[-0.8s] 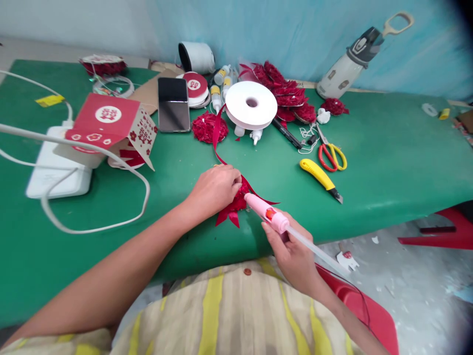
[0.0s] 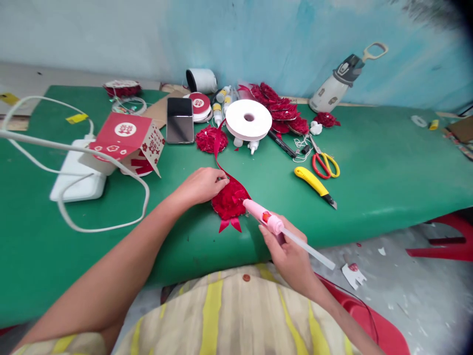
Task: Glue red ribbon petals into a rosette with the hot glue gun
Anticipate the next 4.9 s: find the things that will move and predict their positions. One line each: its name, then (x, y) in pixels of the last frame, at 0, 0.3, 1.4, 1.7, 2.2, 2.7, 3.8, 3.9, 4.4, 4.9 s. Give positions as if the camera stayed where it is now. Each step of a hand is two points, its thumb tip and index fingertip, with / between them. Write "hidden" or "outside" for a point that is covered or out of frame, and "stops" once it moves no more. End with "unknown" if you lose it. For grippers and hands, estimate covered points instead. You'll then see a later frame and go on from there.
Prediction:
red ribbon rosette: (231, 200) (233, 210) stops
small red ribbon petal: hidden hidden (211, 190) (216, 195) (216, 190) (230, 190) (233, 198) (233, 198) (236, 197) (237, 200)
left hand: (228, 181)/(227, 186) (221, 200)/(215, 207) (216, 195)/(221, 184) (220, 194)/(221, 189) (224, 186)/(219, 184) (233, 187)/(230, 185) (233, 194)/(232, 194) (232, 194)/(233, 195) (239, 193)/(236, 190) (236, 195)/(237, 196)

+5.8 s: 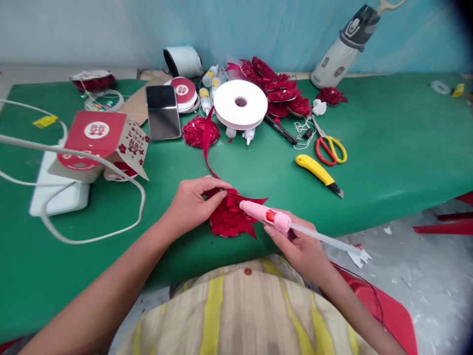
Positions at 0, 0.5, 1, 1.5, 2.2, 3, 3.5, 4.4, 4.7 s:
pink hot glue gun: (266, 215) (266, 216) (269, 216) (271, 219) (274, 221) (270, 220) (268, 220) (268, 218) (267, 216)
left hand: (229, 193)/(234, 191) (231, 192)/(231, 188) (232, 190)/(231, 190) (229, 186)/(228, 188) (233, 193)/(234, 196) (234, 194)/(235, 197) (234, 196)/(234, 199) (231, 197)/(233, 200) (230, 197)/(236, 196)

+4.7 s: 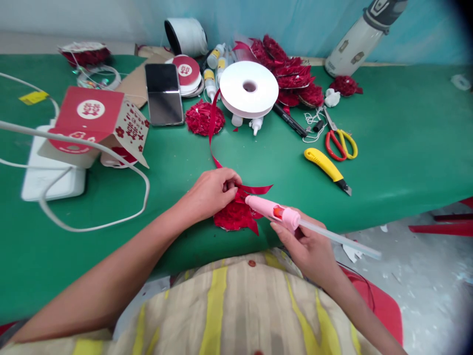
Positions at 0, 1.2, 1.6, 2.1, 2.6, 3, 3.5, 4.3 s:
left hand: (235, 189)/(241, 188) (238, 199)/(239, 197) (235, 201)/(236, 197) stops

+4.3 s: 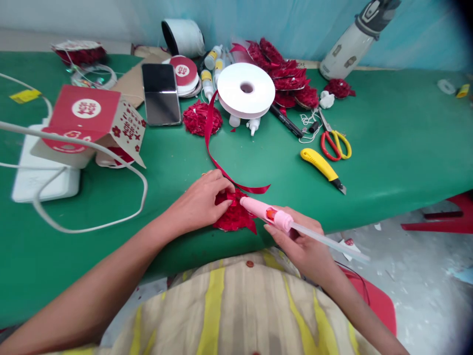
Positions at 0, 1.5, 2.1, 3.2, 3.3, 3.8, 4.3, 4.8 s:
left hand: (231, 201)/(234, 196) (229, 200)/(235, 191) (229, 198)/(232, 195) (230, 229)/(234, 197) (230, 231)/(233, 196) (242, 239)/(214, 211) (241, 237)/(219, 208) (228, 206)/(217, 199)

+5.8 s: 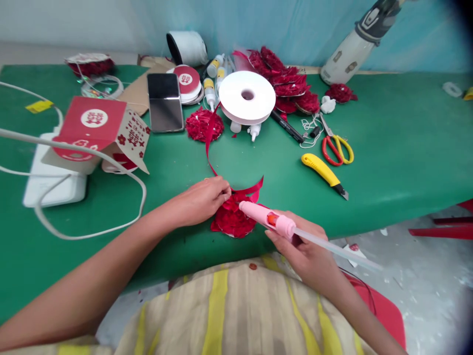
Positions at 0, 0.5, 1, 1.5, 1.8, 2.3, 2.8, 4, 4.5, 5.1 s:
pink hot glue gun: (268, 218) (264, 218) (270, 214) (274, 208) (268, 207) (271, 208) (268, 207) (269, 211) (275, 213) (290, 218)
left hand: (230, 194)/(228, 202) (227, 196)/(227, 199) (234, 202)/(229, 204) (230, 206)/(229, 204) (231, 205)/(229, 204) (231, 206)/(230, 204) (231, 206)/(230, 204) (230, 208)/(230, 206) (221, 205)/(225, 199) (230, 218)/(237, 194)
right hand: (271, 233)/(266, 225) (266, 233)/(260, 224) (271, 229)/(267, 225) (276, 223)/(270, 222) (270, 221)/(268, 225) (273, 222)/(272, 229) (271, 220)/(282, 236) (271, 224)/(267, 225) (276, 228)/(270, 225) (294, 235)/(286, 237)

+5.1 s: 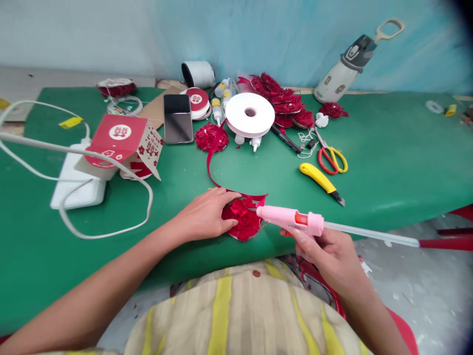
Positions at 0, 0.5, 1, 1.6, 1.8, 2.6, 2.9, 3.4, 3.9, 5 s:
pink hot glue gun: (291, 219) (286, 220) (286, 221) (283, 219) (284, 219) (283, 220) (283, 221) (283, 221) (276, 222) (273, 224)
small red ribbon petal: hidden hidden (196, 201) (215, 199) (222, 194) (228, 196) (234, 202) (239, 207) stops
left hand: (236, 221)/(241, 199) (240, 222)/(229, 217) (205, 209)/(213, 200) (222, 197)/(220, 198) (221, 194)/(227, 192) (231, 194)/(229, 194) (234, 200)/(232, 201) (240, 208)/(236, 212) (238, 208)/(235, 213) (236, 206)/(233, 211)
right hand: (295, 234)/(288, 237) (288, 234)/(281, 235) (289, 234)/(281, 238) (285, 232)/(276, 228) (286, 232)/(277, 233) (285, 232)/(277, 233) (285, 233)/(277, 231) (285, 232)/(277, 233) (278, 234)/(275, 240) (274, 236)/(274, 243)

